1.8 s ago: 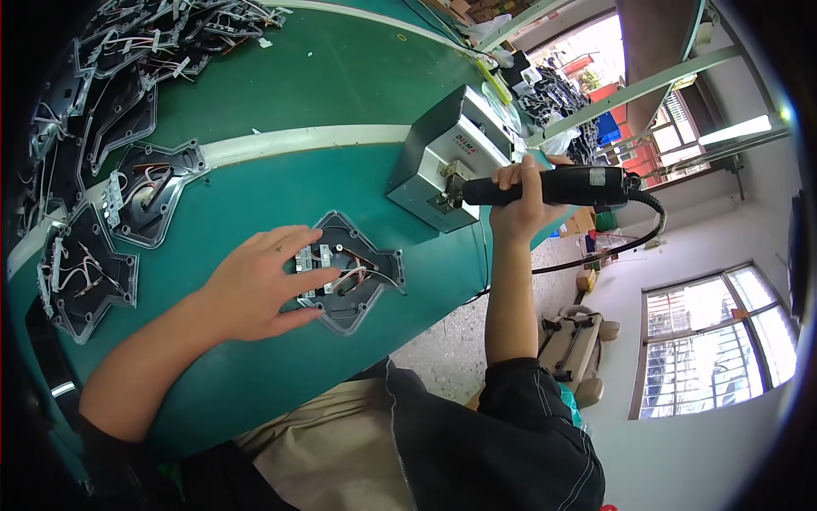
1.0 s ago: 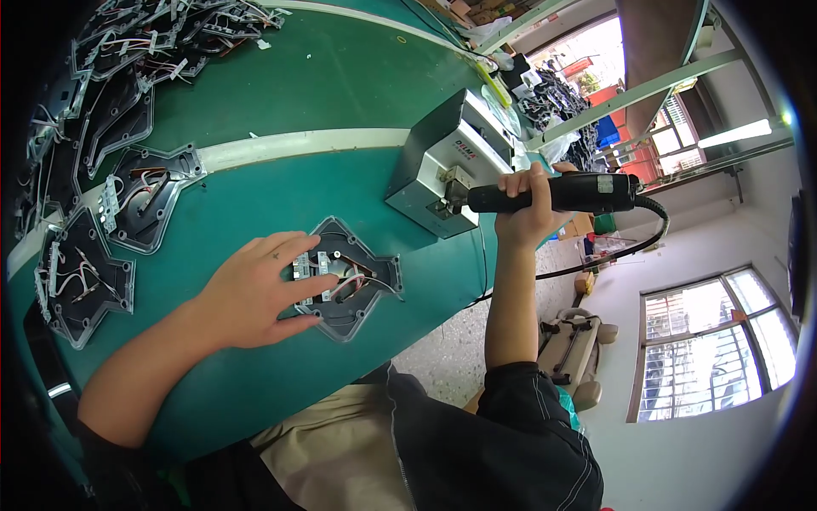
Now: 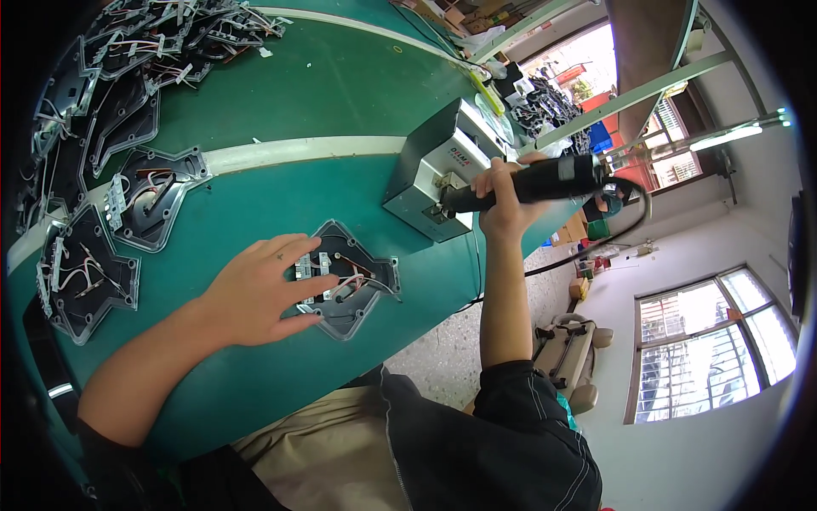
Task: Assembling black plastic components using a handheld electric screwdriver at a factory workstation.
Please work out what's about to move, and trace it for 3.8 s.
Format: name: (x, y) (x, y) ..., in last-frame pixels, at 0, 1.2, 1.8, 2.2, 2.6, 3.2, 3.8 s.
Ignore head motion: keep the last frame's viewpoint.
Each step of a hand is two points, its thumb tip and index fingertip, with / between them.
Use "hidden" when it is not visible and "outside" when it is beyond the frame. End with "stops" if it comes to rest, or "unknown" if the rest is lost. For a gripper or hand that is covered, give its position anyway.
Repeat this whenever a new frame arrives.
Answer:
black electric screwdriver: (530, 183) (537, 186) (540, 188) (537, 189) (536, 186) (533, 183) (440, 277)
right hand: (490, 162)/(515, 151) (516, 163)/(539, 154) (518, 166)/(539, 158) (515, 167)/(536, 160) (514, 163)/(536, 157) (505, 159)/(529, 151) (436, 318)/(454, 263)

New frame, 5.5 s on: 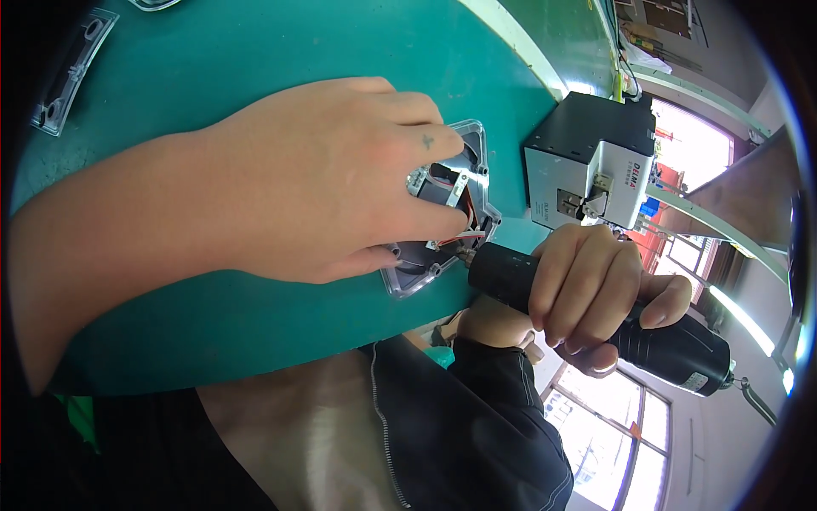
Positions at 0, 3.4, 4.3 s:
black electric screwdriver: (597, 314) hidden (674, 238)

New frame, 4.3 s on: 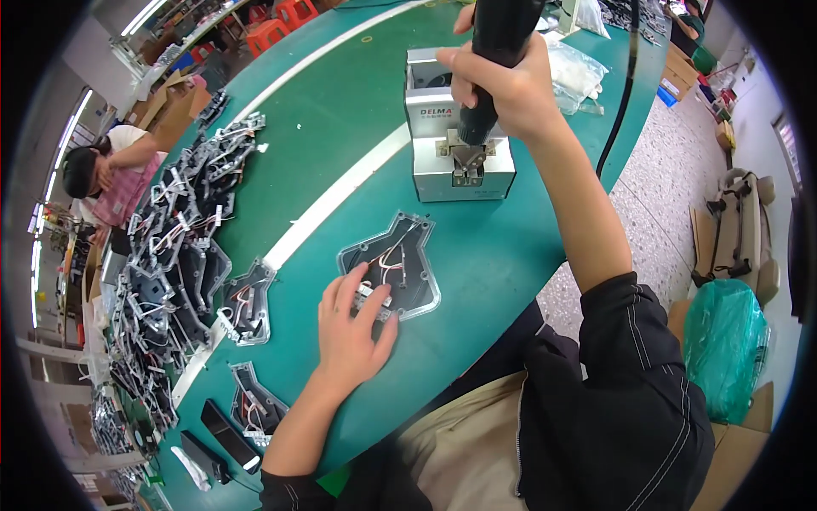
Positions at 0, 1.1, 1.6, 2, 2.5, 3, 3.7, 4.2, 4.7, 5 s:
black electric screwdriver: (498, 51) (396, 203) (499, 114) (521, 79) (523, 79) (523, 79) (492, 84) (435, 211) (403, 250) (413, 251)
black plastic housing with wires: (391, 268) (424, 300) (430, 298) (433, 294) (430, 295) stops
left hand: (391, 317)/(384, 289) (421, 348)/(424, 314) (423, 353)/(426, 318) (423, 346)/(428, 313) (423, 348)/(425, 315) (424, 349)/(426, 317) (425, 348)/(427, 315) (426, 348)/(427, 318) (429, 341)/(430, 315) (431, 341)/(431, 316)
right hand: (440, 56)/(460, 34) (402, 187)/(359, 155) (495, 74)/(463, 56) (493, 53)/(491, 40) (491, 59)/(489, 36) (487, 67)/(493, 36) (466, 90)/(462, 48) (447, 226)/(419, 157) (405, 244)/(373, 204) (403, 250)/(390, 192)

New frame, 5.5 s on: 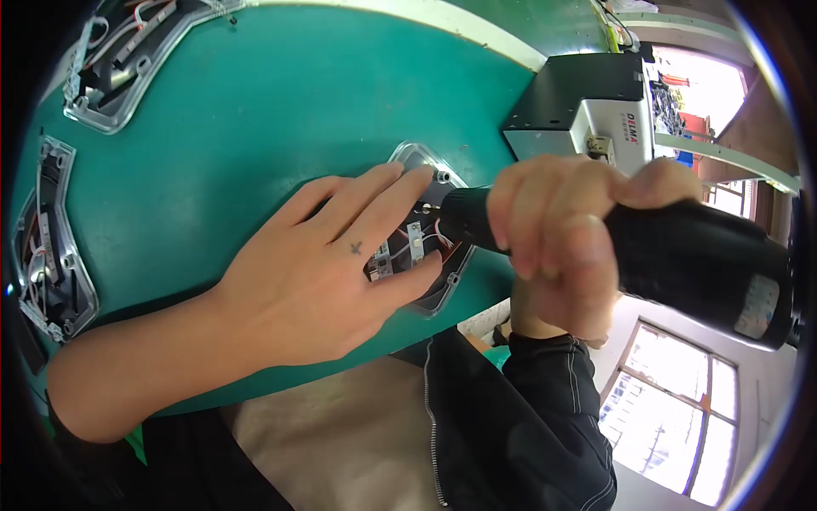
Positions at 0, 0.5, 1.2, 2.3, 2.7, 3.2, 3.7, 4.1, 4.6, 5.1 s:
black electric screwdriver: (619, 249) (705, 258) (689, 236) (655, 301) (626, 286) (605, 269) (601, 272) (610, 282) (638, 284) (624, 281)
black plastic housing with wires: (421, 230) (427, 222) (415, 225) (424, 219) (428, 215) (434, 212) (432, 212) (428, 211) (415, 215) (409, 208)
left hand: (382, 292)/(422, 261) (399, 294)/(436, 246) (390, 287)/(429, 226) (402, 283)/(432, 230) (412, 282)/(442, 229) (420, 277)/(447, 226) (418, 276)/(445, 227) (422, 283)/(454, 229) (436, 325)/(454, 305) (432, 276)/(484, 254)
right hand: (579, 245)/(644, 187) (712, 244)/(739, 221) (691, 217)/(711, 198) (662, 355)/(700, 315) (625, 344)/(665, 296) (608, 320)/(646, 272) (601, 325)/(644, 277) (584, 328)/(637, 290) (595, 313)/(653, 276) (601, 295)/(654, 257)

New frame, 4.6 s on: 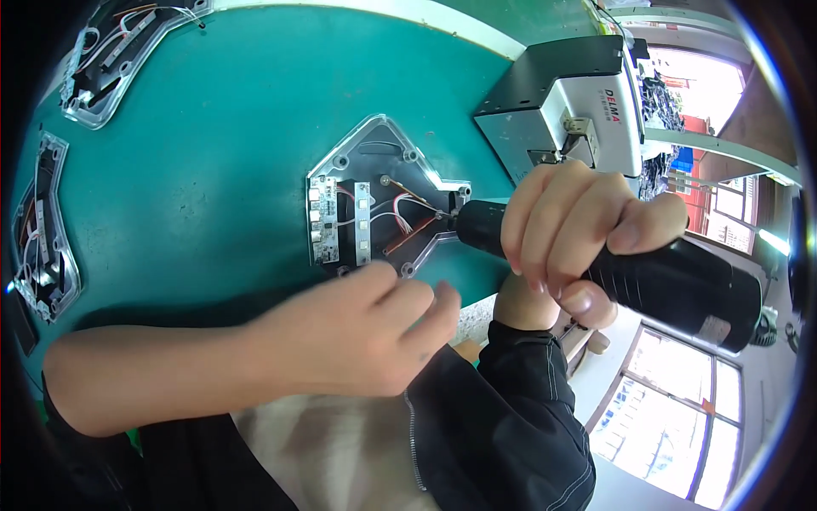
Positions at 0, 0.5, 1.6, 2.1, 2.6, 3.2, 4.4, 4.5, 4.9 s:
black electric screwdriver: (610, 262) (594, 259) (696, 264) (683, 180) (681, 188) (686, 197) (686, 195) (686, 199) (666, 282)
left hand: (401, 314)/(419, 294) (406, 267)/(462, 246) (416, 324)/(459, 313) (306, 270)/(355, 217) (307, 268)/(357, 222) (307, 269)/(358, 224) (311, 268)/(364, 220) stops
right hand: (561, 298)/(627, 249) (570, 278)/(627, 228) (716, 264)/(739, 232) (685, 151)/(699, 133) (679, 158)/(698, 131) (683, 170)/(702, 144) (677, 167)/(696, 143) (676, 171)/(696, 145) (694, 327)/(736, 283)

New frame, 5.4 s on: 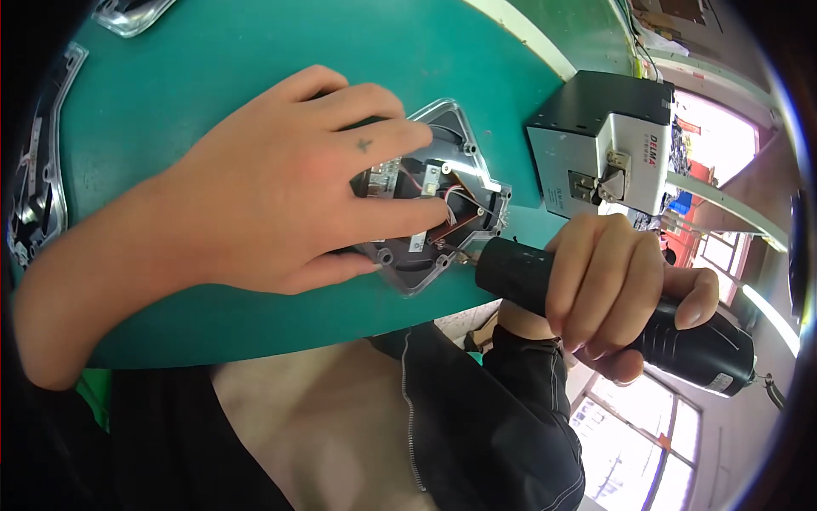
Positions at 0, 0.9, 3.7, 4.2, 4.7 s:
black plastic housing with wires: (38, 172) (38, 172) (38, 172) (38, 172) (124, 281)
right hand: (619, 381)/(690, 330) (594, 383)/(657, 325) unknown

